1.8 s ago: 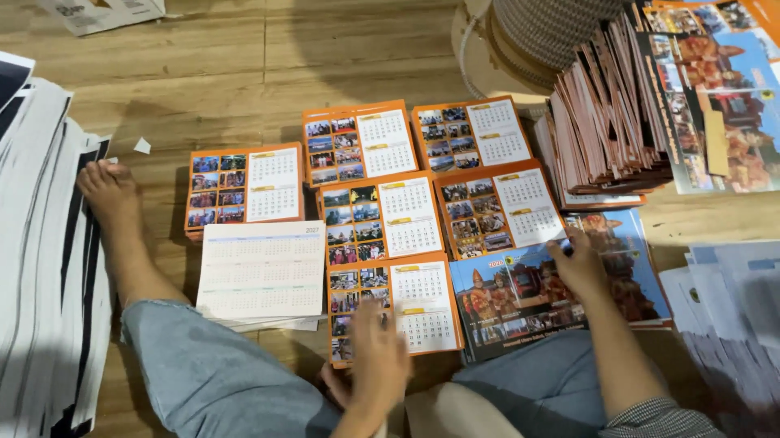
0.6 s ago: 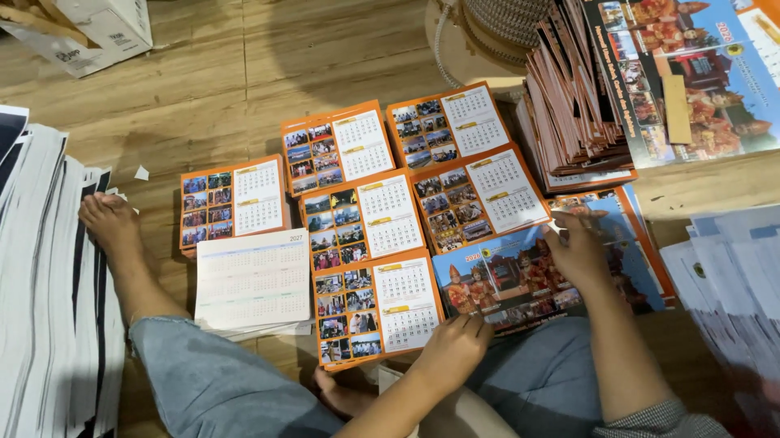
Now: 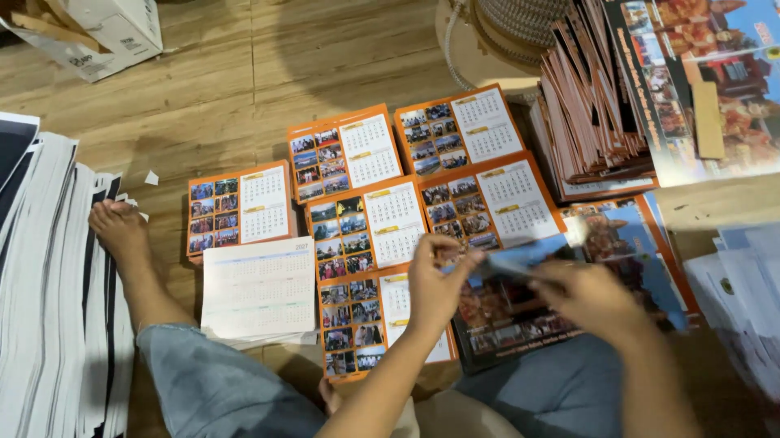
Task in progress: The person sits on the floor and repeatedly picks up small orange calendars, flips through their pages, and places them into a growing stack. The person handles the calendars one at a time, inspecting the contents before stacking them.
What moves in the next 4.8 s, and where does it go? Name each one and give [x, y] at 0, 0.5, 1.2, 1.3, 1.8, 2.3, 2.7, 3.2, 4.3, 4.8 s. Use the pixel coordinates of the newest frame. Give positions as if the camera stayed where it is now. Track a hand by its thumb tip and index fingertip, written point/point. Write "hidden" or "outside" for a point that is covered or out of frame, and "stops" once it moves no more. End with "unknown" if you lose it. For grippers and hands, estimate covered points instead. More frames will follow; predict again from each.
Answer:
calendar set with blue photo cover: [512, 265] [492, 210] [497, 208] [497, 215] [508, 210] [506, 200] [503, 193] [528, 182] [481, 249] [487, 232]
orange calendar page: [458, 131] [458, 131] [458, 131] [458, 131] [465, 134] [516, 160] [486, 163] hidden hidden hidden
left hand: [473, 256]/[458, 252] [450, 260]/[456, 261] [481, 220]/[472, 217] [470, 193]/[462, 193] [432, 181]/[438, 177] [473, 201]/[479, 186] [454, 226]/[457, 233] [459, 180]/[466, 162] [477, 274]/[465, 272] [378, 371]/[365, 314]
right hand: [542, 296]/[536, 281] [519, 233]/[499, 220] [496, 255]/[498, 228] [501, 257]/[502, 234] [516, 240]/[525, 225] [534, 213]/[537, 193] [527, 226]/[509, 201] [554, 232]/[544, 189] [509, 278]/[497, 259] [525, 259]/[516, 238]

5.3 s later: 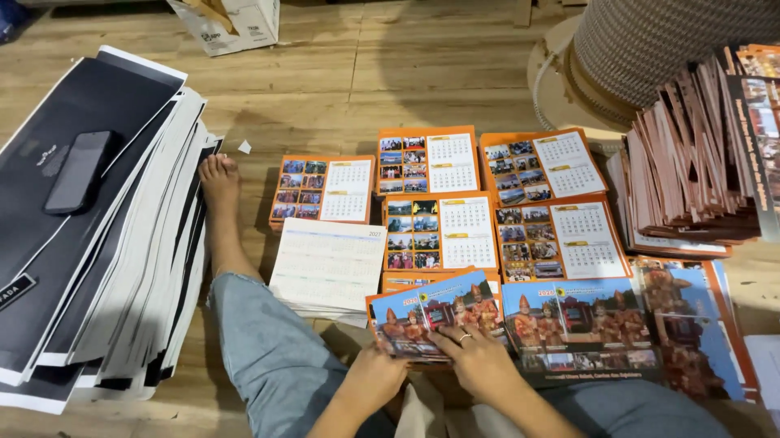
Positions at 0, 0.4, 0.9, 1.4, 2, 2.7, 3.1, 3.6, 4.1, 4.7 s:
calendar set with blue photo cover: [439, 316] [439, 321] [498, 234] [453, 241] [451, 238] [456, 249] [457, 246] [456, 244] [452, 244] [446, 280]
orange calendar page: [428, 163] [428, 163] [428, 163] [428, 163] [428, 163] [428, 163] [429, 155] [423, 102] [414, 267] hidden
left hand: [404, 363]/[407, 361] [402, 358]/[399, 363] [402, 267]/[411, 247] [385, 274]/[401, 256] [396, 278]/[396, 283] [416, 184]/[411, 187] [397, 194]/[402, 181] [382, 139]/[383, 134] [420, 304]/[424, 304] [374, 214]/[368, 213]
right hand: [457, 355]/[431, 334] [432, 368]/[433, 341] [524, 278]/[531, 273] [471, 284]/[450, 251] [464, 277]/[453, 249] [470, 276]/[459, 262] [489, 282]/[455, 256] [484, 280]/[460, 253] [484, 296]/[489, 269] [452, 314]/[449, 297]

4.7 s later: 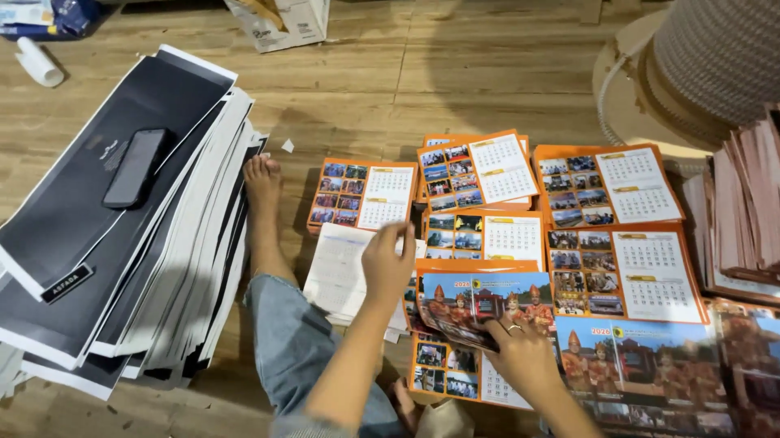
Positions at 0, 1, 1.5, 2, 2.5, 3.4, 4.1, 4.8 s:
calendar set with blue photo cover: [484, 307] [537, 279] [481, 323] [464, 332] [520, 321] [637, 297] [456, 348] [447, 376]
white year calendar sheet: [347, 274] [347, 274] [347, 274] [347, 274] [358, 279] [372, 299] [430, 367] hidden
orange calendar page: [362, 196] [388, 205] [445, 356] hidden hidden hidden hidden hidden
left hand: [413, 235]/[406, 232] [391, 234]/[385, 243] [414, 370]/[431, 351] [397, 335]/[374, 305] [401, 329]/[392, 316] [413, 353]/[415, 348] [386, 358]/[381, 354] [405, 373]/[405, 365]
right hand: [488, 345]/[487, 326] [528, 318]/[543, 321] [498, 344]/[479, 331] [474, 380]/[460, 349] [538, 386]/[555, 385] [600, 375]/[628, 372] [491, 399]/[477, 377] outside/[441, 393]

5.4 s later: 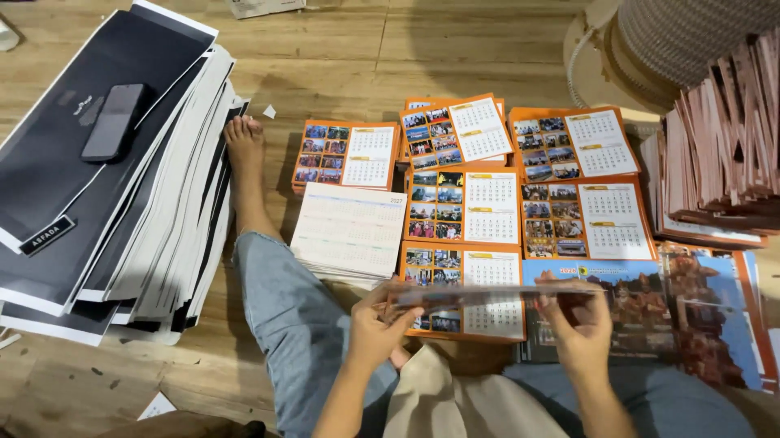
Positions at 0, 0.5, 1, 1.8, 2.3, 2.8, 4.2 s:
calendar set with blue photo cover: [494, 292] [474, 307] [590, 305] [710, 311] [713, 312] [721, 321] [734, 319]
calendar set with blue photo cover: [597, 310] [597, 310] [597, 310] [597, 310] [597, 310] [597, 310] [648, 163]
stack of collated calendars: [717, 316] [717, 316] [717, 316] [717, 318] [720, 318] [724, 326] [735, 322]
left hand: [420, 309]/[411, 290] [416, 314]/[414, 305] [422, 311]/[421, 291] [424, 306]/[419, 278] [423, 309]/[424, 283] [434, 313]/[433, 284] [560, 249]/[562, 213]
right hand: [544, 301]/[557, 288] [524, 312]/[532, 297] [648, 317]/[663, 300] [745, 370]/[752, 387] [749, 355]/[743, 359] [749, 367]/[751, 375] [678, 221]/[673, 195]

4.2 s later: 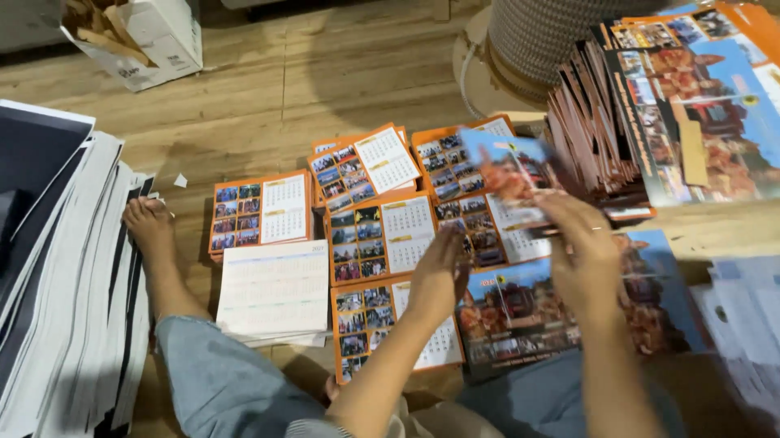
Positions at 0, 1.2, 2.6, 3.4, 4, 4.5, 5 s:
calendar set with blue photo cover: [518, 176] [512, 226] [493, 222] [497, 221] [405, 327] [398, 329] [398, 332]
left hand: [469, 269]/[462, 235] [447, 202]/[447, 187] [368, 211]/[357, 186] [387, 284]/[385, 242] [366, 383]/[375, 377] [376, 382]/[376, 375] [375, 360]/[359, 362]
right hand: [553, 227]/[539, 206] [524, 256]/[514, 248] [494, 266]/[486, 240] [504, 250]/[491, 230] [406, 366]/[389, 344] [404, 383]/[388, 352] [413, 371]/[394, 349]

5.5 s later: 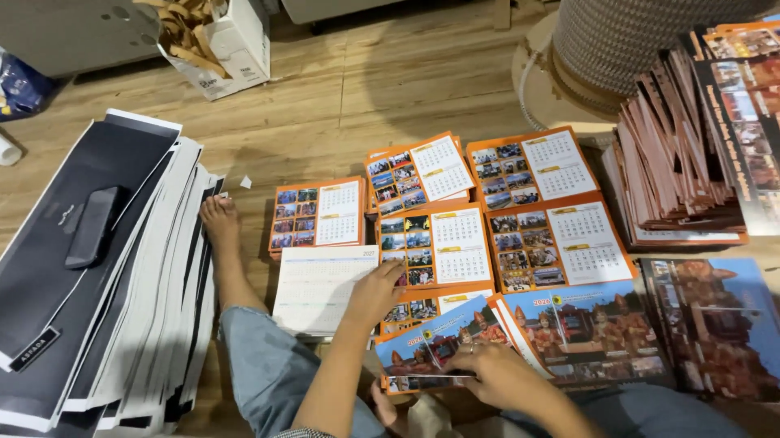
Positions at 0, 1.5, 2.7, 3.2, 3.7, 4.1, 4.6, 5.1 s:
calendar set with blue photo cover: [445, 349] [642, 260] [494, 283] [498, 270] [476, 289] [479, 288] [498, 262] [467, 310]
orange calendar page: [434, 248] [459, 261] hidden hidden hidden hidden hidden hidden
orange calendar page: [420, 174] [420, 174] [405, 166] [459, 284] hidden hidden hidden hidden
orange calendar page: [317, 215] [317, 215] [317, 215] [317, 215] [317, 215] [318, 215] [379, 218] [403, 315]
left hand: [402, 288]/[404, 265] [436, 293]/[447, 288] [387, 200]/[389, 194] [462, 319]/[456, 320] [369, 230]/[349, 222] [354, 234]/[348, 245] [377, 262]/[375, 267] [461, 370]/[470, 354]
right hand: [464, 383]/[445, 372] [634, 291]/[679, 274] [502, 315]/[499, 295] [544, 329]/[518, 284] [485, 338]/[471, 311] [483, 338]/[470, 310] [509, 307]/[510, 290] [488, 340]/[465, 324]

